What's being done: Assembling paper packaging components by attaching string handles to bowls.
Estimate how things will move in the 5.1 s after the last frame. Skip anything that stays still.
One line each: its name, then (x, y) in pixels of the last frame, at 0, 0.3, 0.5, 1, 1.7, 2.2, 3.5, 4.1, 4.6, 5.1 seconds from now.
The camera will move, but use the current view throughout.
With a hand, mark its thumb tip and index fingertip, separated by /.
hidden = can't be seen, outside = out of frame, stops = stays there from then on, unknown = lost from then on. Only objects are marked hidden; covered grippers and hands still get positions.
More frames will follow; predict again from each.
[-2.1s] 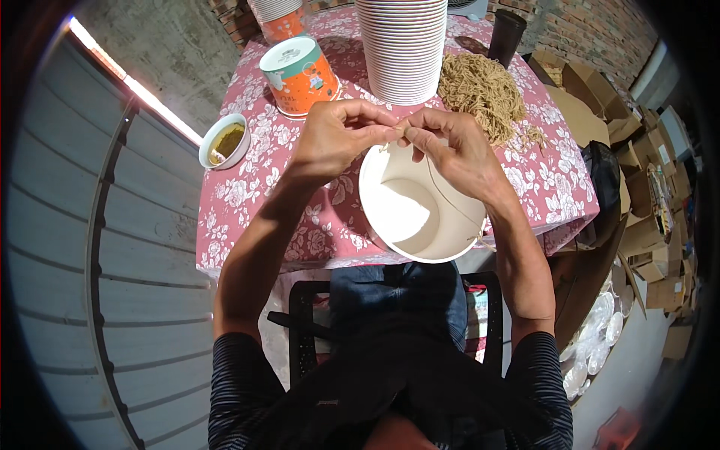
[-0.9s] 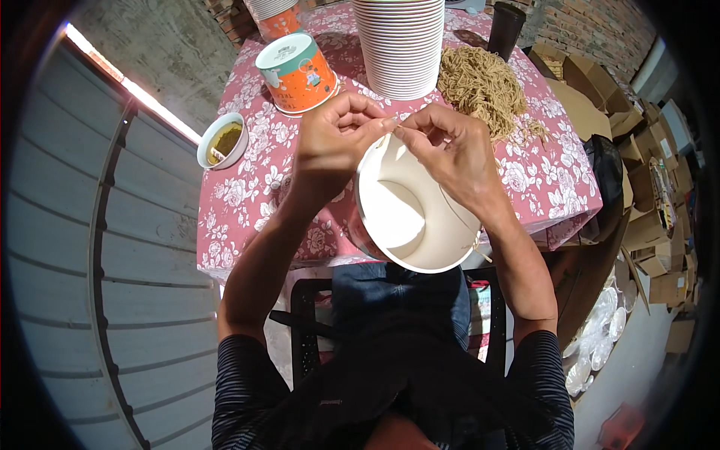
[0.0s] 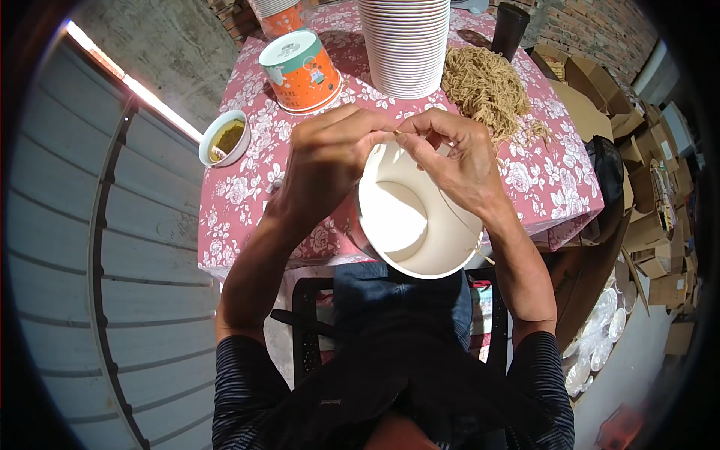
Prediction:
orange and teal paper bowl: (420, 209) (420, 212) (415, 215) (412, 213) (413, 214) (412, 216) (404, 216) (409, 206) (334, 87) (300, 39)
piece of tan twine: (447, 204) (447, 207) (444, 208) (441, 203) (441, 202) (440, 203) (420, 126) (472, 235) hidden hidden
left hand: (382, 139)/(383, 132) (383, 137)/(379, 132) (381, 137)/(380, 138) (387, 129)/(390, 111) (386, 133)/(381, 109) (387, 134)/(384, 113) (382, 145)/(379, 149) (387, 261)/(385, 227) (267, 68)/(281, 64) (252, 50)/(257, 47)
right hand: (406, 138)/(401, 135) (404, 140)/(403, 140) (403, 143)/(403, 144) (404, 136)/(401, 140) (405, 142)/(397, 135) (405, 139)/(397, 135) (445, 106)/(432, 91) (441, 151)/(438, 140) (416, 161)/(409, 154) (403, 187)/(397, 185)

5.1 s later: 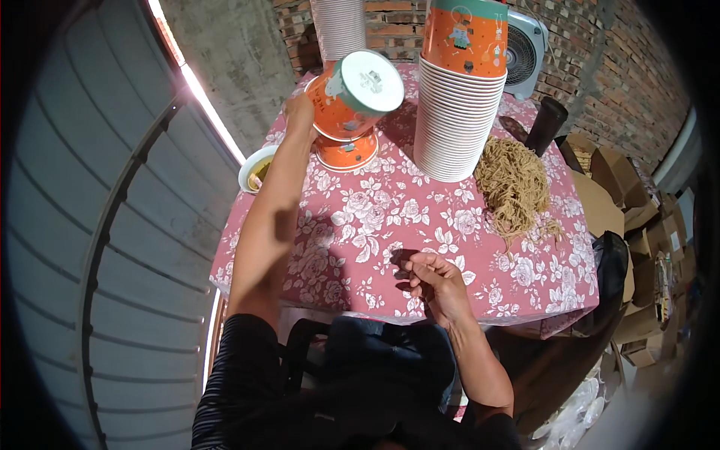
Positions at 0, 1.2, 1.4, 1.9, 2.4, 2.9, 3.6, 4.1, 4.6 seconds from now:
orange and teal paper bowl: (353, 97) (345, 128) (340, 124) stops
orange and teal paper bowl: (466, 36) (466, 36) (466, 36) (466, 36) (465, 36) (461, 29) (461, 0) outside (442, 130)
left hand: (307, 94)/(312, 91) (357, 114)/(349, 103) (350, 111)/(341, 93) (425, 13)/(418, 12) (429, 69)/(416, 59) (433, 65)/(420, 46) (438, 22)/(411, 2) (451, 2)/outside (268, 72)/(274, 62)
right hand: (416, 264)/(411, 260) (421, 269)/(416, 266) (414, 268)/(408, 264) (499, 114)/(499, 104) (496, 80)/(501, 72) (497, 71)/(502, 59) (486, 27)/(499, 8) outside (426, 139)/(425, 113)

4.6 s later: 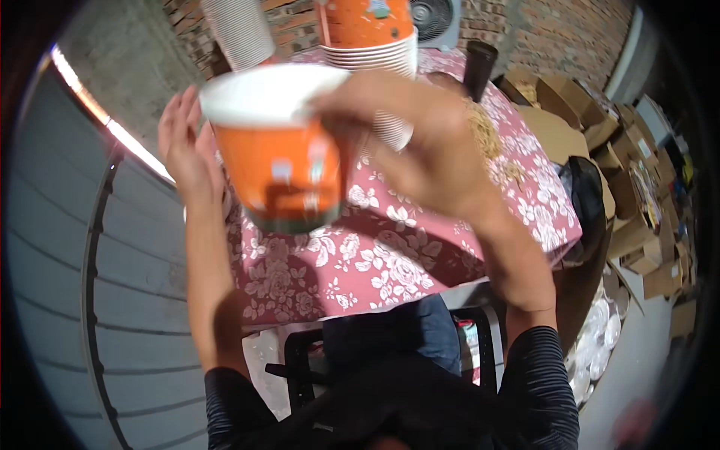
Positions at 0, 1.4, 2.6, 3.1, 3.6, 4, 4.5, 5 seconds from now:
orange and teal paper bowl: (281, 146) (349, 213) (347, 216) (346, 215) (350, 216) (351, 216) (341, 226) (340, 228)
piece of tan twine: hidden (457, 218) (424, 227) (423, 226) stops
left hand: (176, 109)/(181, 96) (366, 257)/(363, 248) (369, 261)/(368, 235) (368, 263)/(369, 234) (366, 261)/(375, 240) (365, 264)/(374, 248) (360, 255)/(373, 247) (372, 258)/(371, 248)
right hand: (331, 132)/(319, 105) (465, 221)/(466, 219) (393, 262)/(397, 259) (390, 257)/(394, 255) (387, 260)/(392, 261) (385, 261)/(390, 261) (385, 257)/(387, 259) (386, 258)/(393, 256)

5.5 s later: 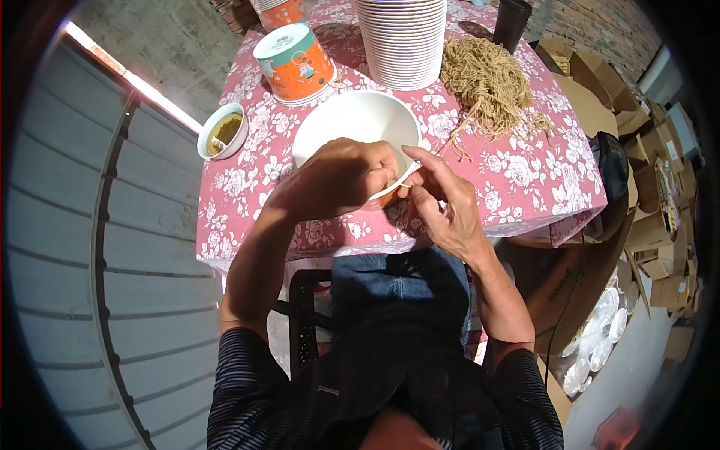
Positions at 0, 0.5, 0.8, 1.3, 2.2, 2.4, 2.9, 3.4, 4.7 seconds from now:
orange and teal paper bowl: (357, 148) (357, 150) (357, 150) (371, 141) (351, 143) (350, 140) (370, 138) (365, 138) (363, 143)
piece of tan twine: (440, 152) (390, 167) (402, 160) (415, 150) (412, 168) (406, 189) (439, 159) (431, 159) (439, 162)
left hand: (382, 175)/(384, 170) (377, 152)/(371, 165) (391, 156)/(388, 155) (416, 173)/(413, 167) (414, 153)/(411, 148) (423, 164)/(417, 165) (433, 167)/(428, 172) (423, 159)/(421, 157) (423, 166)/(425, 155)
right hand: (417, 187)/(407, 153) (415, 174)/(405, 154) (403, 172)/(402, 163) (416, 154)/(402, 150) (404, 180)/(402, 187) (408, 209)/(411, 210) (453, 145)/(455, 147) (442, 150)/(444, 150) (433, 180)/(436, 180)

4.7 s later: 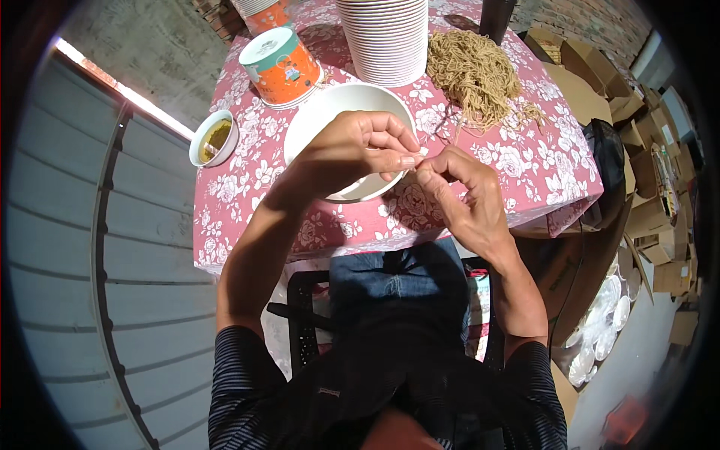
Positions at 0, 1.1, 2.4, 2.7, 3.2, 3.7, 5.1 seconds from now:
orange and teal paper bowl: (350, 142) (345, 143) (334, 149) (335, 149) (337, 147) (335, 146) (348, 144)
piece of tan twine: (428, 157) (421, 148) (414, 156) (417, 150) (411, 156) (424, 162) (401, 162)
left hand: (411, 162)/(413, 151) (406, 152)/(401, 146) (403, 150)/(403, 155) (404, 150)/(402, 154) (377, 154)/(383, 146) (404, 171)/(403, 156) (287, 183)/(312, 165)
right hand: (422, 176)/(425, 176) (421, 162)/(422, 159) (408, 174)/(413, 155) (417, 162)/(421, 158) (425, 154)/(426, 161) (442, 137)/(432, 137) (516, 146)/(510, 152)

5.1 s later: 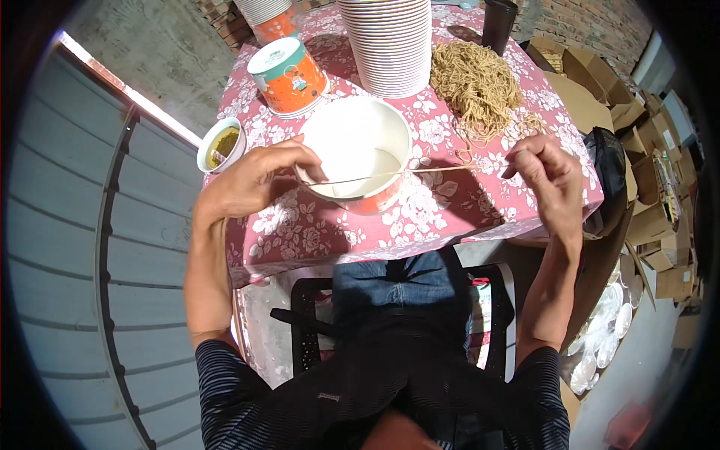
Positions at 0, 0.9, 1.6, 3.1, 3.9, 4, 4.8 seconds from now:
orange and teal paper bowl: (354, 153) (350, 145) (347, 139) (385, 135) (379, 142) (374, 141) (372, 158)
piece of tan twine: (405, 171) (460, 201) (421, 194) (413, 194) (434, 138) (431, 140) (385, 138)
left hand: (295, 190)/(320, 173) (410, 204)/(405, 203) (415, 202)/(411, 204) (363, 182)/(376, 166) (389, 193)/(384, 180) (385, 193)/(381, 179) (343, 152)/(358, 134)
right hand: (516, 156)/(510, 161) (510, 187)/(513, 187) (438, 181)/(416, 197) (491, 184)/(479, 174) (453, 183)/(447, 183) (435, 193)/(430, 193) (418, 179)/(409, 183)

